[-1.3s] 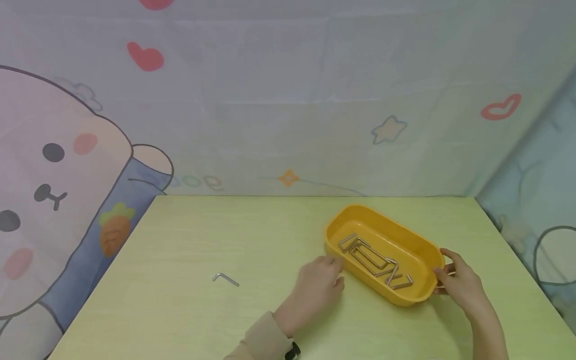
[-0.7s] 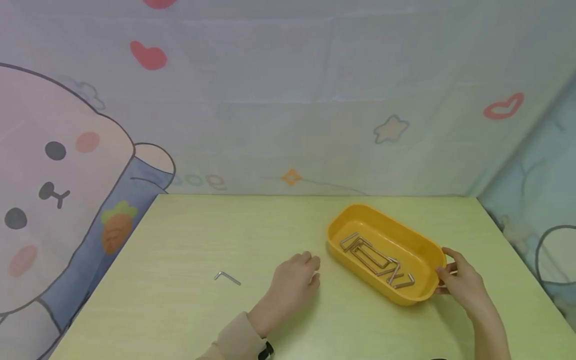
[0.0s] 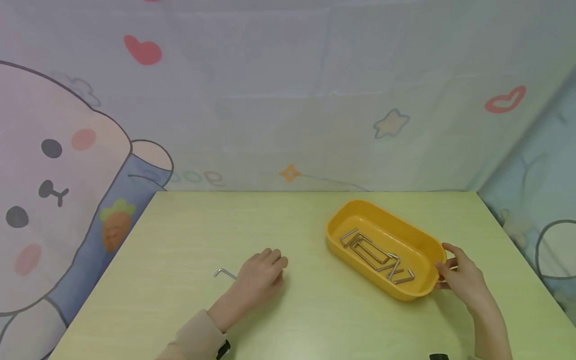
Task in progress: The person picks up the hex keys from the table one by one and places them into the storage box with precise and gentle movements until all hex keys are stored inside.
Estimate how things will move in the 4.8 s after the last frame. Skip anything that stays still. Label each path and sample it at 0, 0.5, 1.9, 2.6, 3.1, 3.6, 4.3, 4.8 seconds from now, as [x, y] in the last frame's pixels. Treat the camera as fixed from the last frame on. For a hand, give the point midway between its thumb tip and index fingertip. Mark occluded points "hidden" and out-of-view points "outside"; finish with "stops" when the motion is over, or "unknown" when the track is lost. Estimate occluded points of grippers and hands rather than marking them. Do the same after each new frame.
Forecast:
small silver L-shaped hex key: [227, 273] [227, 273] hidden [239, 275] [253, 270] [280, 266] [310, 249] [335, 234]
left hand: [279, 263] [261, 269] [236, 264] [235, 264] [249, 259] [269, 258] [296, 245] [322, 233]

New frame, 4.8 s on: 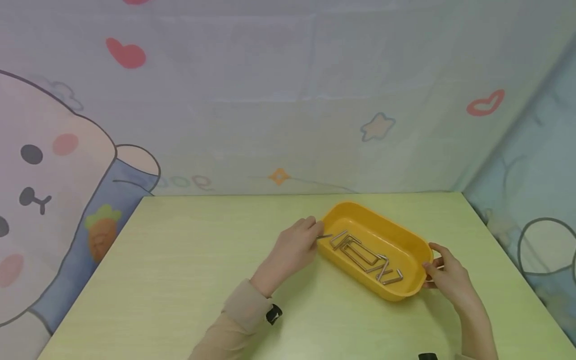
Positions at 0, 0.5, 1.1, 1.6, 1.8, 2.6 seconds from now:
small silver L-shaped hex key: [324, 236] [340, 228] [350, 232] hidden hidden hidden
left hand: [312, 235] [329, 228] [339, 233] stops

